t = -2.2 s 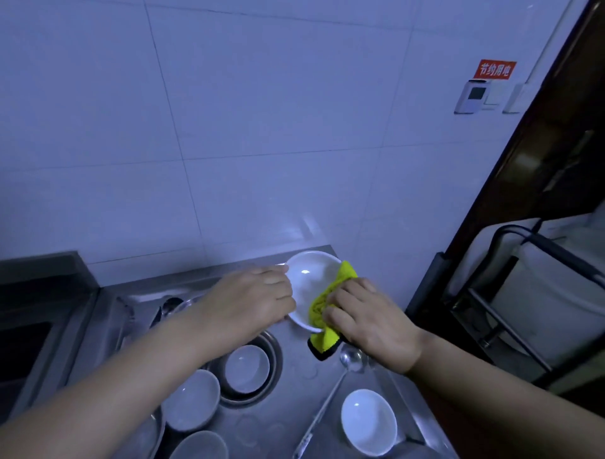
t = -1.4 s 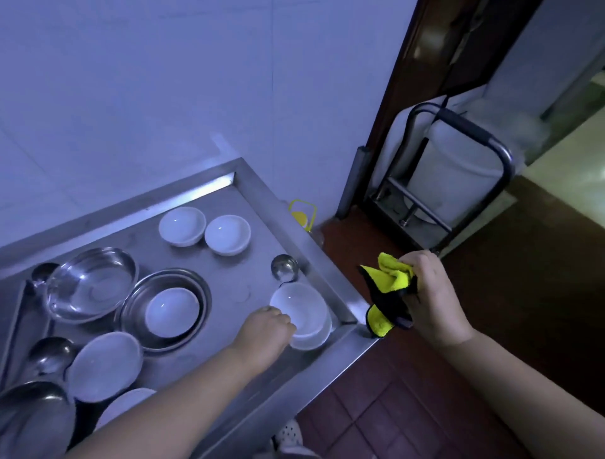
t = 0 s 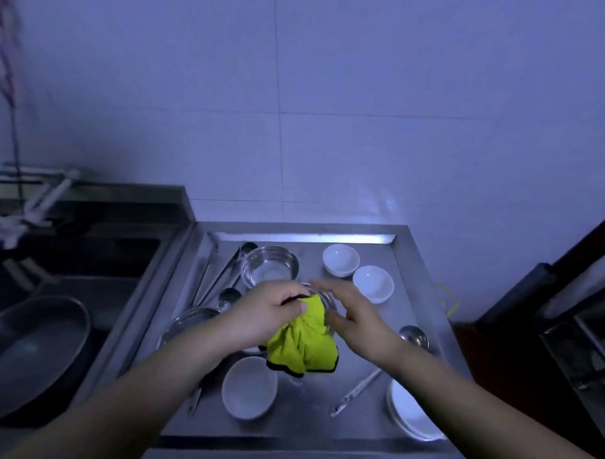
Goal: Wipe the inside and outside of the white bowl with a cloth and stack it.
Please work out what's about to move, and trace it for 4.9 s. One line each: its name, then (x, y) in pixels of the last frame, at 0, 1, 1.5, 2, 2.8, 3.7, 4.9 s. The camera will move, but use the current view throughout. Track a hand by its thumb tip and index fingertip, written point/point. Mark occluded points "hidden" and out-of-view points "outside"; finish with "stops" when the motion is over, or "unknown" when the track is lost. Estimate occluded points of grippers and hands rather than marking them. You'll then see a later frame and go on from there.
yellow cloth with black trim: (302, 339) (282, 401) (245, 378) (215, 317) (215, 245) (185, 251) (187, 253)
white ceramic bowl: (250, 387) (247, 387) (234, 313) (186, 260) (197, 203) (174, 186) (170, 167)
left hand: (308, 301)/(315, 304) (227, 366)/(232, 360) (201, 304)/(220, 287) (157, 276)/(162, 237) (179, 243)/(196, 181) (165, 212)/(188, 157) (160, 185)/(182, 154)
right hand: (327, 308)/(307, 291) (300, 366)/(307, 372) (259, 321)/(268, 326) (226, 262)/(231, 260) (182, 267)/(176, 214) (194, 238)/(176, 211) (202, 226)/(171, 189)

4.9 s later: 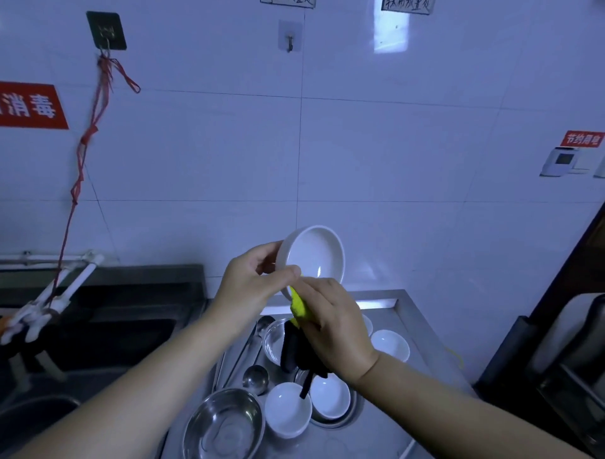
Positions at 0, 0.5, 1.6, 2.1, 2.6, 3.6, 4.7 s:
yellow cloth with black trim: (299, 322) (298, 316) (347, 246) (301, 346) (306, 331) (344, 293) (337, 321)
white ceramic bowl: (312, 259) (307, 253) (301, 290) (314, 264) (322, 251) (314, 274) (307, 281)
left hand: (297, 271)/(301, 248) (292, 272)/(294, 238) (292, 280)/(311, 249) (299, 277)/(299, 241) (306, 270)/(313, 239) (286, 279)/(301, 241) (300, 287)/(309, 275)
right hand: (304, 300)/(288, 273) (300, 291)/(283, 268) (325, 276)/(302, 263) (294, 314)/(287, 284) (309, 298)/(299, 275) (334, 294)/(324, 298) (337, 262)/(322, 248)

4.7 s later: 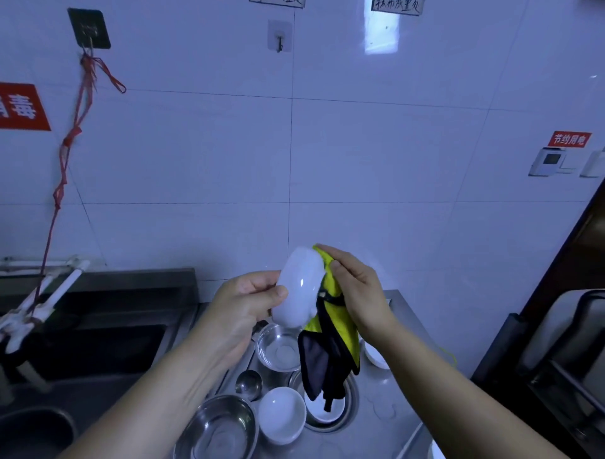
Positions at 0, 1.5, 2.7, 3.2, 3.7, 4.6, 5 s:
yellow cloth with black trim: (330, 326) (293, 308) (318, 308) (324, 305) (325, 345) (315, 355) (308, 326)
white ceramic bowl: (299, 287) (285, 248) (293, 255) (281, 287) (286, 300) (294, 300) (286, 309)
left hand: (292, 293)/(301, 281) (267, 251)/(265, 249) (269, 260)/(276, 250) (276, 301)/(287, 302) (270, 336)/(273, 321) (289, 322)/(270, 332) (263, 319)/(247, 324)
right hand: (329, 266)/(314, 251) (292, 292)/(287, 266) (331, 250)/(321, 227) (288, 255)/(296, 252) (323, 336)/(304, 323) (312, 345)/(300, 337) (309, 321)/(307, 329)

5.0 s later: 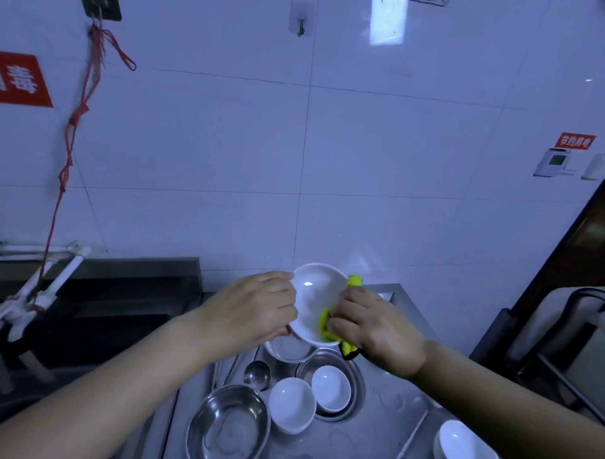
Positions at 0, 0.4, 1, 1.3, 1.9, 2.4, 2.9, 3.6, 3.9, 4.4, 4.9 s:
yellow cloth with black trim: (340, 320) (307, 372) (374, 426) outside outside (508, 444) (367, 426) (311, 356) (306, 323) (284, 294) (296, 313)
white ceramic bowl: (318, 303) (298, 302) (372, 355) (426, 390) (490, 436) (463, 430) stops
white ceramic bowl: (292, 405) (292, 405) (292, 405) (292, 405) (292, 405) (292, 405) (293, 403) (290, 333) (274, 291) (261, 280) (288, 274)
left hand: (299, 313)/(281, 318) (284, 329)/(272, 335) (347, 369)/(342, 385) (372, 431)/(395, 424) outside (408, 442)/(413, 435) (287, 377)/(292, 369) (263, 320)/(274, 306) (246, 301)/(260, 275) (251, 302)/(256, 254) (269, 305)/(280, 248)
right hand: (341, 315)/(338, 323) (301, 351)/(301, 345) (375, 395)/(364, 386) outside/(494, 424) outside (519, 427)/(488, 404) (375, 418)/(356, 386) (318, 345)/(317, 320) (312, 319)/(312, 313) (275, 294)/(290, 269) (294, 312)/(272, 310)

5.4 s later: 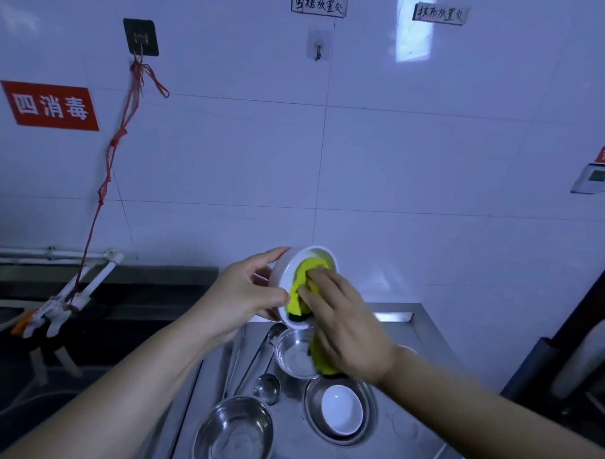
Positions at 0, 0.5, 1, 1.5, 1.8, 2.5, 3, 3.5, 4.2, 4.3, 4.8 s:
yellow cloth with black trim: (310, 303) (328, 306) (305, 339) (310, 339) (362, 290) (363, 277) (365, 281) (386, 283) (356, 268) (340, 275) (294, 353)
white ceramic bowl: (303, 282) (316, 294) (330, 264) (339, 256) (327, 286) (332, 254) (328, 278) (318, 284) (307, 313) (306, 309) (321, 266)
left hand: (286, 301)/(299, 253) (303, 311)/(316, 260) (315, 286)/(325, 236) (325, 275)/(332, 242) (316, 279)/(329, 259) (315, 269)/(320, 237) (308, 278)/(320, 250) (301, 290)/(317, 254) (298, 300)/(326, 278) (297, 296)/(323, 273) (305, 279)/(313, 240)
right hand: (320, 318)/(304, 288) (321, 316)/(306, 299) (309, 305)/(308, 278) (321, 295)/(314, 270) (335, 302)/(319, 292) (334, 282)/(320, 272) (337, 297)/(323, 289) (342, 287)/(324, 280) (319, 300)/(301, 285) (322, 297)/(301, 282) (308, 314)/(295, 277)

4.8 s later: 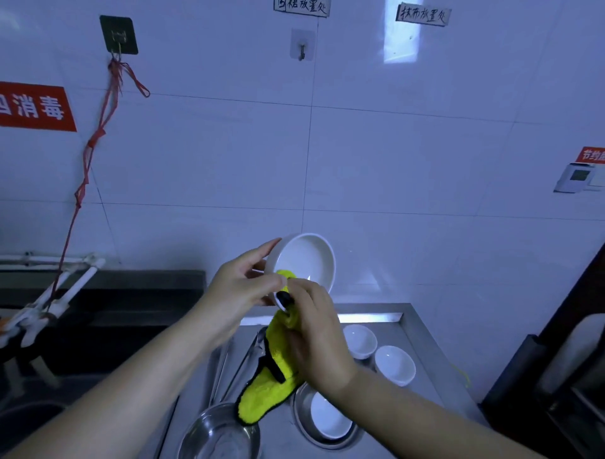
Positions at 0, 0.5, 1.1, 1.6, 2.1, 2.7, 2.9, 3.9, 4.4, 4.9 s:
yellow cloth with black trim: (274, 360) (295, 352) (340, 325) (343, 316) (323, 335) (317, 345) (316, 337) (310, 299) (318, 308) (340, 327)
white ceramic bowl: (302, 269) (299, 263) (310, 280) (281, 284) (298, 301) (292, 276) (289, 269) (290, 253) (297, 251) (293, 283)
left hand: (285, 282)/(293, 242) (283, 284)/(291, 249) (266, 287)/(289, 274) (266, 309)/(270, 308) (303, 308)/(309, 301) (278, 275)/(290, 266) (279, 272)/(290, 262) (281, 252)/(282, 248) (274, 252)/(284, 245) (275, 286)/(284, 282)
right hand: (289, 319)/(276, 280) (295, 305)/(282, 283) (322, 298)/(315, 302) (343, 287)/(330, 260) (315, 267)/(303, 266) (317, 302)/(320, 296) (316, 295)/(316, 260) (316, 296)/(308, 259) (333, 273)/(334, 237) (327, 261)/(308, 240)

